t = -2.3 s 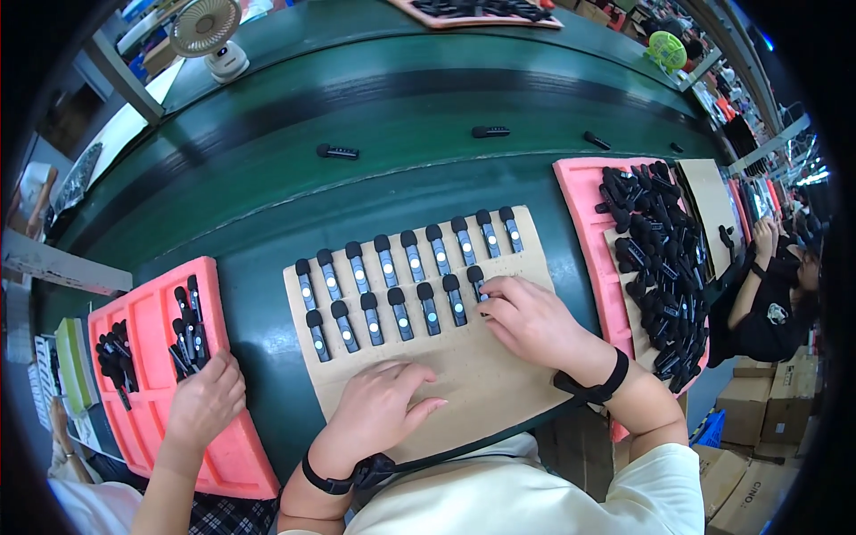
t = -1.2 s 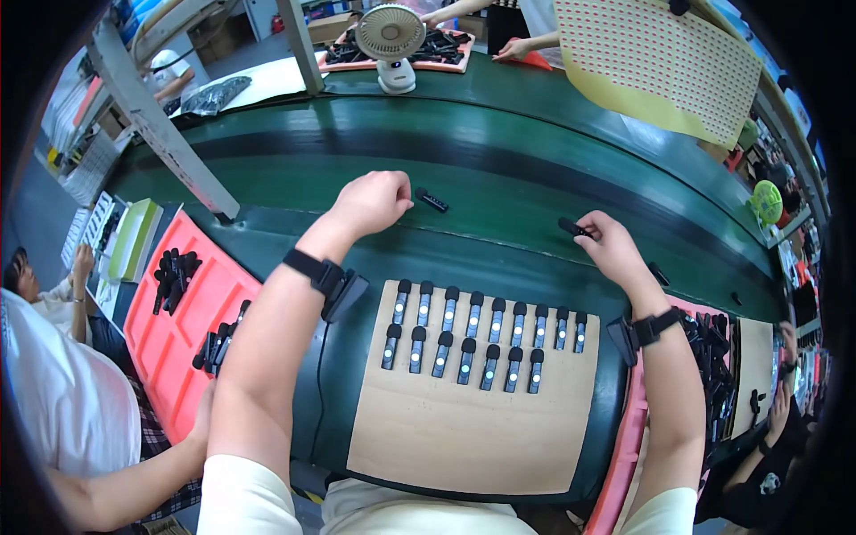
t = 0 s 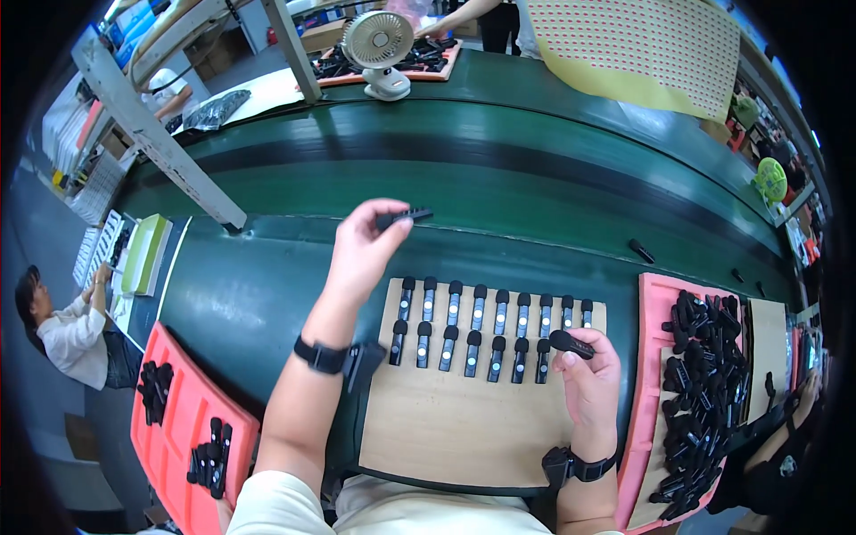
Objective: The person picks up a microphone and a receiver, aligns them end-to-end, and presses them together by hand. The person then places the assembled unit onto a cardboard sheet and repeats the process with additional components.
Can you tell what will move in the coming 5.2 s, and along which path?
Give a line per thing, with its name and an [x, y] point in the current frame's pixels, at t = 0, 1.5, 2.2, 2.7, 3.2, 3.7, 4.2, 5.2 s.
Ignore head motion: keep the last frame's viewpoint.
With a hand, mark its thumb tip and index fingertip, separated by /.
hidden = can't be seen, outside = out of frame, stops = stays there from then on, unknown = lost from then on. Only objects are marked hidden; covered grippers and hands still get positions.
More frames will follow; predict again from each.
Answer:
black clip-on microphone: [572, 345] [518, 385] [521, 377] [496, 396] [516, 391] [565, 372] [567, 358] [567, 358]
black clip-on microphone: [404, 217] [455, 382] [458, 379] [478, 399] [479, 399] [481, 418] [483, 417] [574, 382]
left hand: [408, 226]/[404, 211] [452, 403]/[458, 374] [457, 396]/[467, 374] [466, 410]/[477, 390] [468, 415]/[479, 395] [473, 432]/[484, 415] [476, 432]/[485, 413] [471, 443]/[472, 421]
right hand: [562, 355]/[570, 331] [508, 404]/[514, 383] [523, 398]/[530, 372] [491, 409]/[494, 385] [518, 406]/[523, 386] [569, 403]/[570, 393] [566, 397]/[567, 375] [577, 402]/[584, 389]

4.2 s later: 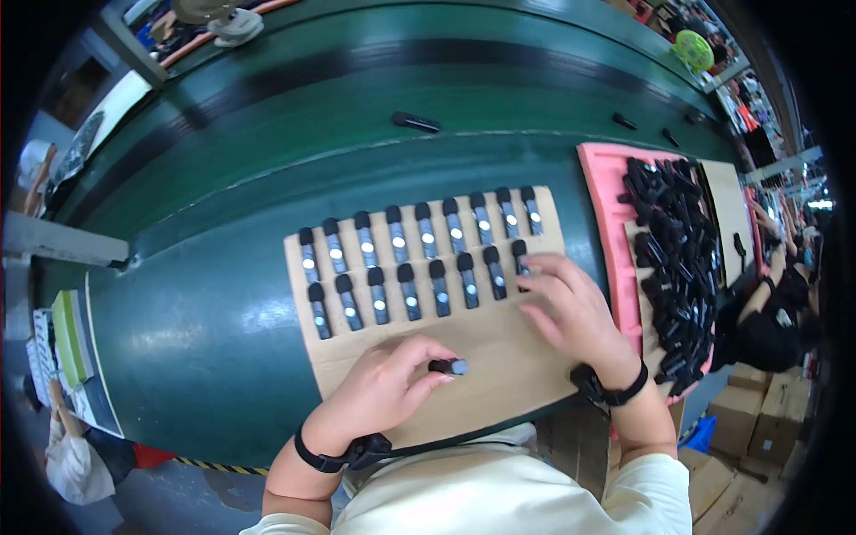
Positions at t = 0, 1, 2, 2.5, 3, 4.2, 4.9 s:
black clip-on microphone: [448, 366] [540, 292] [543, 257] stops
black clip-on microphone: [416, 122] [416, 122] [416, 122] [416, 122] [416, 122] [303, 252] [372, 335]
black clip-on microphone: [625, 120] [625, 120] [625, 120] [625, 120] [559, 101] [452, 430] [444, 340]
left hand: [448, 380]/[449, 357] [447, 392]/[438, 366] [444, 397]/[438, 369] [353, 382]/[345, 358] [239, 162]/[238, 156] [306, 275]/[287, 247] [371, 351]/[359, 325]
right hand: [534, 306]/[529, 283] [549, 309]/[554, 294] [553, 295]/[549, 279] [589, 183]/[588, 159] [556, 121]/[557, 108] [474, 298]/[476, 266] [464, 339]/[465, 311]

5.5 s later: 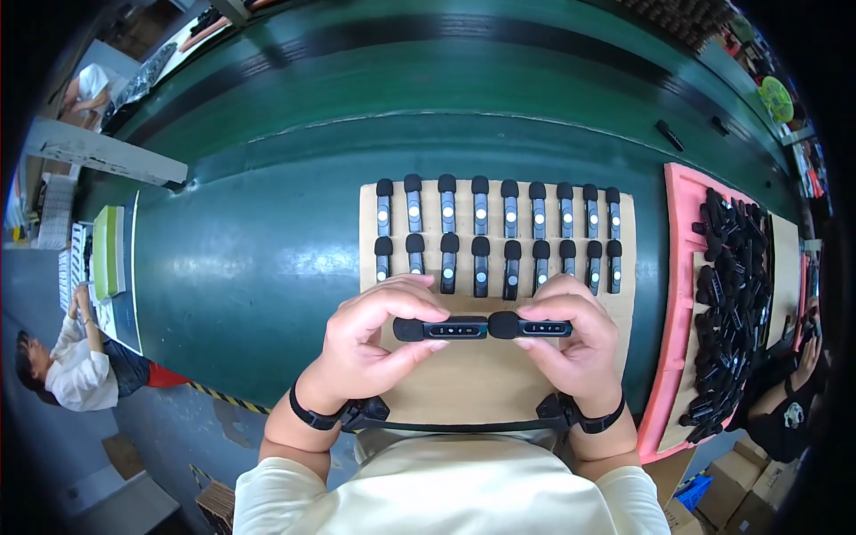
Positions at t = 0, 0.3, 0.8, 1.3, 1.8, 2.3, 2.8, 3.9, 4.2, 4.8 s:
black clip-on microphone: [440, 329] [444, 330] [444, 332] [445, 328] [478, 349] [474, 342] [377, 325] [391, 319] [389, 322] [388, 325]
black clip-on microphone: [530, 326] [532, 327] [531, 331] [538, 324] [502, 350] [497, 341] [422, 329] stops
black clip-on microphone: [670, 135] [670, 135] [670, 135] [670, 135] [670, 135] [670, 135] [670, 135] [670, 135] [670, 135] [346, 230]
left hand: [441, 344]/[439, 315] [443, 344]/[441, 316] [446, 346]/[444, 318] [446, 337]/[452, 315] [468, 350]/[470, 331] [467, 353]/[476, 328] [384, 361]/[390, 353] [394, 359]/[393, 345] [390, 358]/[382, 346] [346, 293]/[327, 262]
right hand: [514, 341]/[524, 314] [513, 343]/[523, 316] [513, 344]/[524, 318] [534, 336]/[546, 303] [499, 349]/[495, 318] [496, 353]/[497, 327] [451, 355]/[439, 341] [471, 329]/[458, 302] [545, 158]/[544, 128] [436, 241]/[443, 225]

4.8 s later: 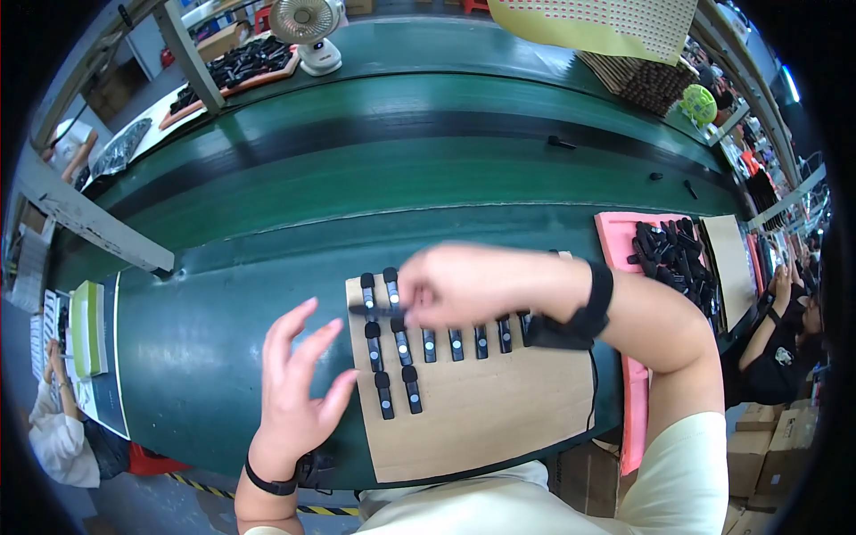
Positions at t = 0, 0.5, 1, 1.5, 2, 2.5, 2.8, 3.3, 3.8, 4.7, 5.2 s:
black clip-on microphone: [379, 312] [389, 373] [299, 248] [366, 266] [379, 279] [385, 297] [386, 297] [382, 300] [382, 299] [375, 301] [351, 290]
small white desk fan: [309, 28] [309, 28] [309, 28] [309, 28] [309, 28] [309, 28] [298, 30] [303, 31] [305, 30] [327, 22] [327, 22]
left hand: [351, 369]/[337, 343] [384, 383]/[379, 363] [309, 259]/[301, 251] [363, 269]/[357, 261] [370, 285]/[357, 270] [377, 298]/[363, 281] [376, 297]/[365, 282] [375, 299]/[360, 282] [373, 299]/[362, 282] [370, 301]/[358, 283] [358, 299]/[347, 286]
right hand: [419, 319]/[422, 306] [419, 378]/[420, 366] [409, 194]/[409, 181] [407, 108]/[412, 91] [353, 109]/[354, 90] [319, 98]/[325, 77] [312, 96]/[325, 79] [314, 94]/[329, 78] [316, 94]/[330, 77] [325, 83]/[347, 75] [431, 89]/[434, 86]

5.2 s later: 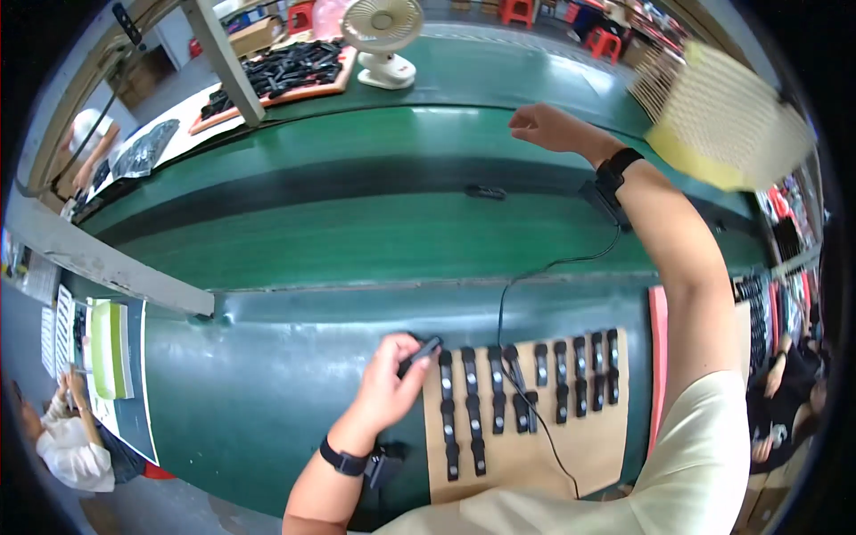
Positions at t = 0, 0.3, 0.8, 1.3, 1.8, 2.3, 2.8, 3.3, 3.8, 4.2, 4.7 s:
black clip-on microphone: [420, 354] [423, 340] [400, 338] [386, 325] [407, 319] [409, 310] [338, 449] [396, 496] [607, 477] [669, 445] hidden
black clip-on microphone: [486, 193] [492, 188] [575, 161] [593, 157] [617, 152] [693, 336] [691, 403] [669, 407] stops
black clip-on microphone: hidden [696, 252] [696, 252] [620, 215] [654, 188] [701, 362] [695, 417] hidden hidden hidden hidden
left hand: [427, 364]/[416, 350] [423, 345]/[417, 333] [402, 343]/[397, 332] [384, 328]/[382, 320] [393, 326]/[392, 319] [399, 304]/[397, 299] [335, 455]/[327, 445] [404, 502]/[392, 491] [563, 501]/[568, 482] [457, 469]/[458, 454] [357, 421]/[354, 392]
right hand: [510, 135]/[511, 129] [499, 202]/[494, 174] [578, 176]/[580, 165] [592, 218]/[589, 211] [616, 184]/[617, 154] [686, 348]/[702, 326] [685, 415]/[701, 399] [655, 424]/[673, 404] [602, 472]/[609, 458] [663, 431]/[684, 413] [644, 365]/[657, 336]

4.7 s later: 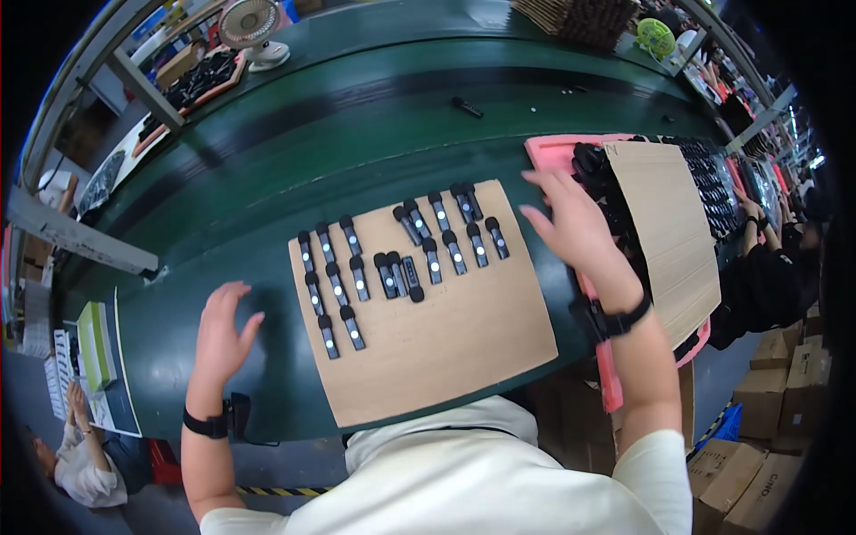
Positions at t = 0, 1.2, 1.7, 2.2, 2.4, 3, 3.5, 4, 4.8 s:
black clip-on microphone: [412, 278] [412, 278] [424, 282] [390, 224] [383, 233] [377, 232] [373, 224] stops
left hand: [253, 318]/[243, 288] [243, 363]/[215, 321] [363, 357]/[376, 305] [336, 269]/[338, 237] [332, 236]/[332, 219] [389, 214]/[391, 205] [402, 224]/[410, 214] [392, 220]/[404, 212] [360, 198]/[376, 185]
right hand: [533, 210]/[533, 175] [495, 217]/[493, 189] [438, 310]/[424, 290] [403, 210]/[393, 200] [383, 212]/[378, 210] [428, 205]/[421, 196] [426, 213]/[424, 205] [421, 204]/[418, 199] [476, 166]/[469, 157]

